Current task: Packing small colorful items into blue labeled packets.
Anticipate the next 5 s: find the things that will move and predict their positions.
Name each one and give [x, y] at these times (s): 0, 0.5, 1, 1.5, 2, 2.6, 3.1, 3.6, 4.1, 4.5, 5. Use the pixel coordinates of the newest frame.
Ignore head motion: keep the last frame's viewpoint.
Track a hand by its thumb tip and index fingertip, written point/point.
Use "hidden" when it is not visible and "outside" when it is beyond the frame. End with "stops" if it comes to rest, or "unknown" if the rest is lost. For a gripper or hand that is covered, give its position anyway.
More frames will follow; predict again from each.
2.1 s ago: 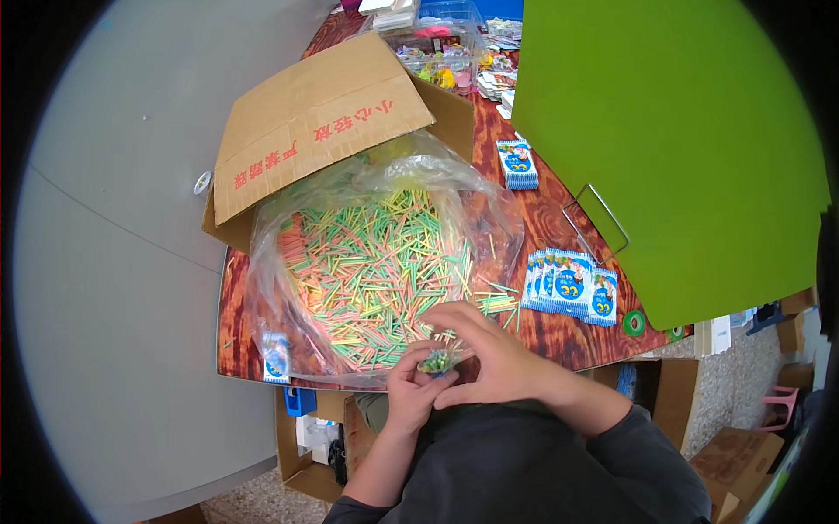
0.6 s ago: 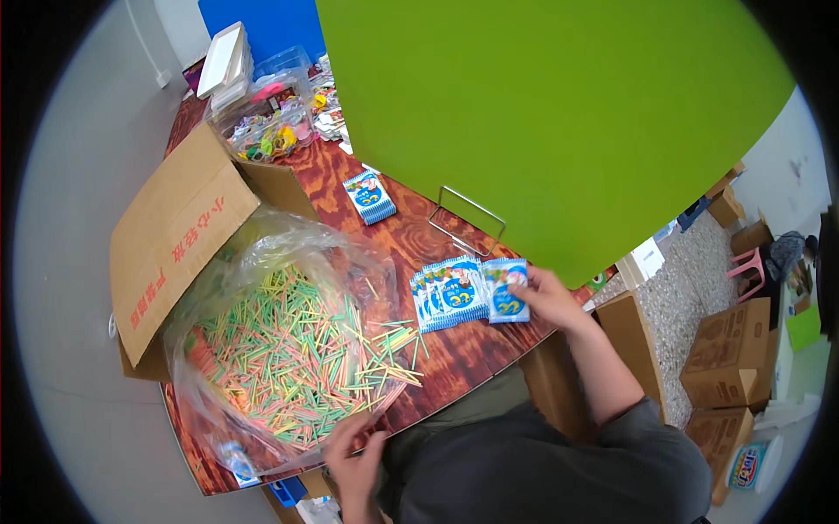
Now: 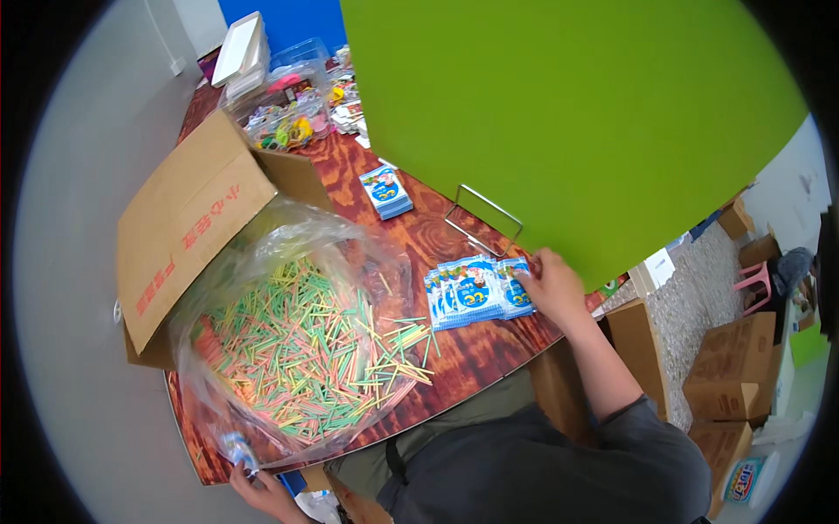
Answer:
blue labeled candy packet: [239, 452] [237, 448] [237, 446] [227, 466] [298, 402] [335, 400] [367, 412] [365, 406] [368, 406] [357, 404] [330, 417]
left hand: [254, 470]/[238, 462] [262, 461]/[253, 458] [249, 460]/[240, 454] [236, 468]/[238, 477] [323, 401]/[308, 410] [360, 404]/[342, 410] [388, 402]/[346, 365] [396, 425]/[375, 399] [376, 410]/[365, 398] [358, 416]/[347, 401] [340, 427]/[326, 415]
right hand: [524, 275]/[539, 263] [416, 375]/[422, 362] [422, 395]/[428, 382] [426, 386]/[432, 374] [349, 429]/[313, 403] [365, 413]/[353, 391] [395, 423]/[382, 412] [396, 406]/[381, 402] [395, 435]/[383, 414] [390, 430]/[387, 412] [364, 442]/[362, 416]

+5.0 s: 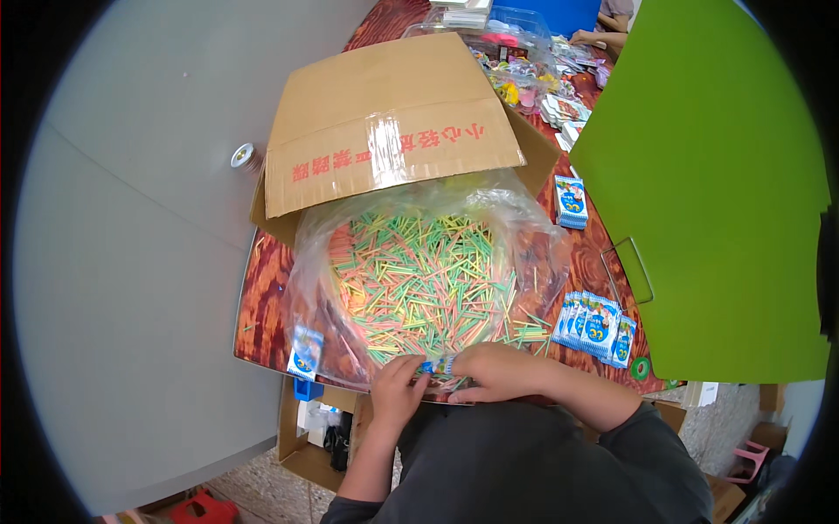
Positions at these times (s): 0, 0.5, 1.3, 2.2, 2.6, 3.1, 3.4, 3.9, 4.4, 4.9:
blue labeled candy packet: [439, 367] [428, 361] [464, 359] [445, 329] [440, 315] [430, 316] [425, 320] [424, 324] [425, 330] [531, 405]
bunch of colorful candy sticks: hidden hidden [485, 269] [497, 276] [516, 277] [498, 287] [492, 308] [494, 337] [495, 349] [492, 341]
left hand: [426, 374]/[422, 358] [415, 371]/[407, 356] [446, 365]/[444, 348] [467, 351]/[476, 327] [459, 333]/[466, 307] [447, 332]/[462, 312] [442, 338]/[459, 317] [436, 347]/[448, 333] [442, 354]/[450, 338] [496, 400]/[496, 387]
right hand: [455, 402]/[460, 378] [418, 293]/[451, 275] [462, 279]/[467, 269] [467, 274]/[483, 284] [488, 270]/[499, 283] [460, 285]/[481, 298] [458, 306]/[467, 316] [461, 331]/[472, 337] [459, 336]/[468, 336] [465, 327]/[483, 331]

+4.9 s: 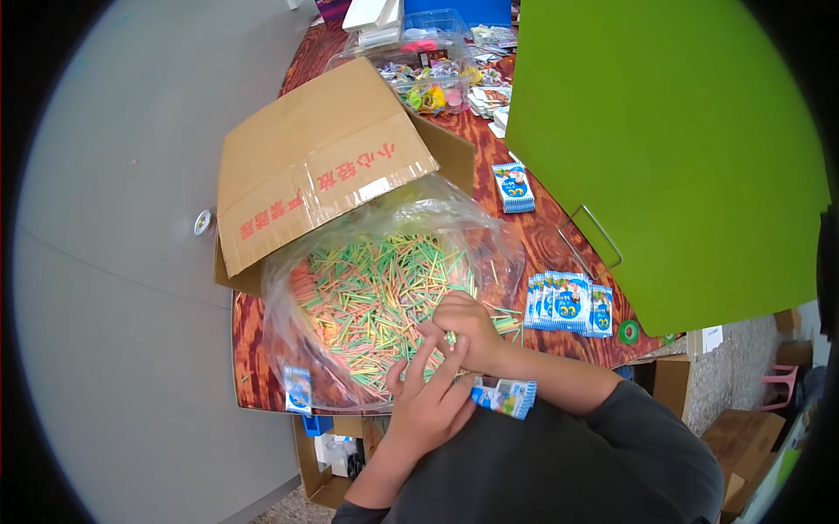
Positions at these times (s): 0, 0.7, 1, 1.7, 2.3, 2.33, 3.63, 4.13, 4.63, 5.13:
blue labeled candy packet: [505, 397] [451, 411] [396, 361] [405, 376] [411, 376] [411, 377] [442, 373] [451, 361] [499, 371] [602, 308]
bunch of colorful candy sticks: [452, 343] [458, 342] [458, 351] [464, 351] [467, 352] [467, 352] [464, 340] [454, 357] hidden hidden
left hand: [469, 399]/[464, 387] [463, 400]/[450, 380] [413, 386]/[422, 367] [432, 387]/[414, 363] [436, 390]/[417, 363] [436, 390]/[417, 363] [443, 384]/[427, 357] [455, 376]/[436, 353] [488, 388]/[489, 372] [453, 383]/[451, 366]
right hand: [423, 336]/[442, 336] [423, 335]/[440, 339] [420, 342]/[440, 348] [425, 340]/[445, 344] [429, 341]/[448, 346] [429, 341]/[448, 346] [425, 346]/[408, 357] [451, 382]/[444, 346] [497, 382]/[482, 356] [592, 304]/[597, 284]

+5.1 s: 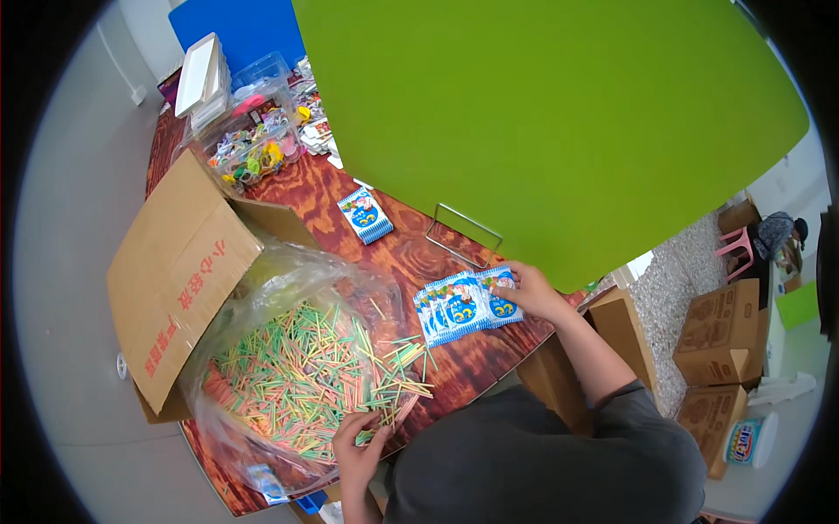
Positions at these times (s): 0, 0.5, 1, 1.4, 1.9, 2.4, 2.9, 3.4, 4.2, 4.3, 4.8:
blue labeled candy packet: [267, 483] [267, 483] [268, 477] [267, 479] [260, 487] [331, 432] [334, 430] [336, 422] [362, 428] [370, 429] [377, 431]
left hand: [386, 429]/[377, 414] [288, 478]/[268, 471] [290, 490]/[281, 487] [285, 493]/[285, 495] [266, 492]/[263, 496] [341, 431]/[327, 436] [349, 430]/[331, 431] [352, 430]/[334, 427] [381, 427]/[355, 419] [380, 427]/[362, 422] [376, 437]/[367, 425]
right hand: [492, 293]/[489, 271] [472, 311]/[470, 287] [342, 373]/[326, 349] [330, 389]/[315, 350] [336, 399]/[314, 367] [364, 435]/[344, 434] [358, 425]/[347, 409] [359, 423]/[349, 403] [381, 445]/[371, 432] [390, 452]/[377, 437] [396, 465]/[402, 441]

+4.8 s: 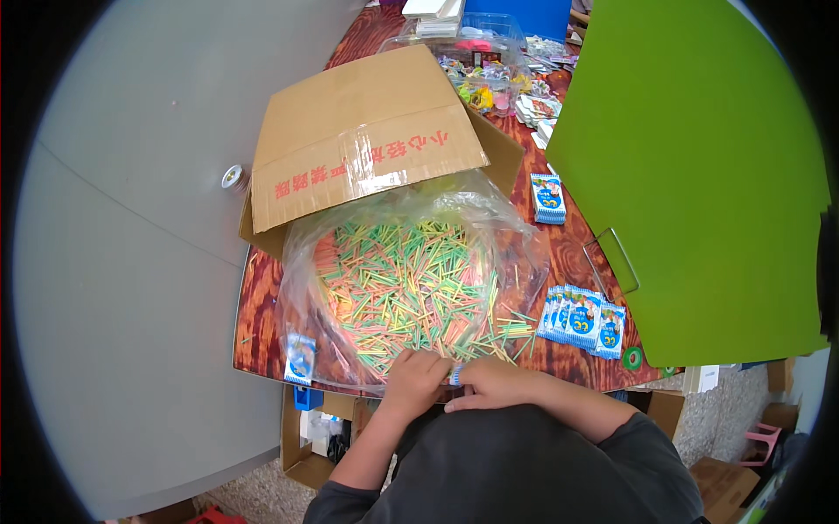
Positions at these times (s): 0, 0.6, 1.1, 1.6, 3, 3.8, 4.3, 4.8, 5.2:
blue labeled candy packet: [455, 375] [416, 364] [418, 365] [409, 357] [409, 323] [497, 382] [405, 340] [411, 344] [427, 360]
bunch of colorful candy sticks: hidden hidden hidden [448, 309] [464, 301] [456, 324] [468, 334] [464, 341] [476, 335]
left hand: [443, 380]/[447, 364] [405, 376]/[399, 357] [405, 379]/[397, 361] [404, 371]/[395, 353] [423, 339]/[437, 314] [463, 384]/[475, 370] [426, 359]/[431, 328] [417, 365]/[430, 350] [424, 374]/[419, 354]
right hand: [450, 413]/[465, 396] [458, 361]/[451, 334] [457, 339]/[456, 318] [448, 328]/[455, 314] [434, 299]/[440, 314] [437, 325]/[445, 319] [440, 322]/[446, 323] [437, 329]/[441, 331] [445, 320]/[458, 323]

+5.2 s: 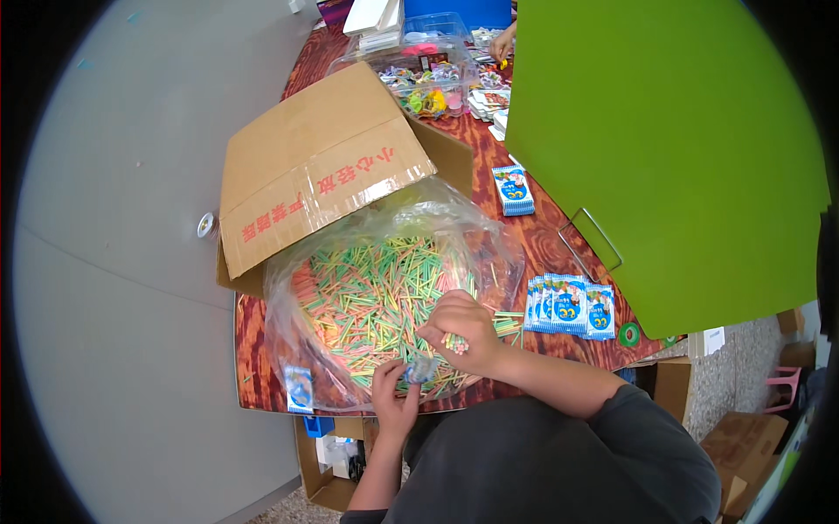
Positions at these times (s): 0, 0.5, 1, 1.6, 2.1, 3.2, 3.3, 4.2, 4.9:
blue labeled candy packet: [418, 372] [426, 388] [426, 388] [426, 387] hidden [431, 385] [431, 385] [437, 355] [455, 353]
bunch of colorful candy sticks: [455, 343] [465, 330] [472, 327] [473, 328] [474, 329] [459, 322] [461, 324] [464, 324] [456, 347]
right hand: [421, 333]/[435, 334] [437, 316]/[440, 320] [436, 315]/[449, 316] [437, 316]/[448, 318] [441, 311]/[450, 320] [443, 315]/[424, 308] [445, 315]/[426, 308] [450, 296]/[439, 334] [444, 363]/[421, 338]

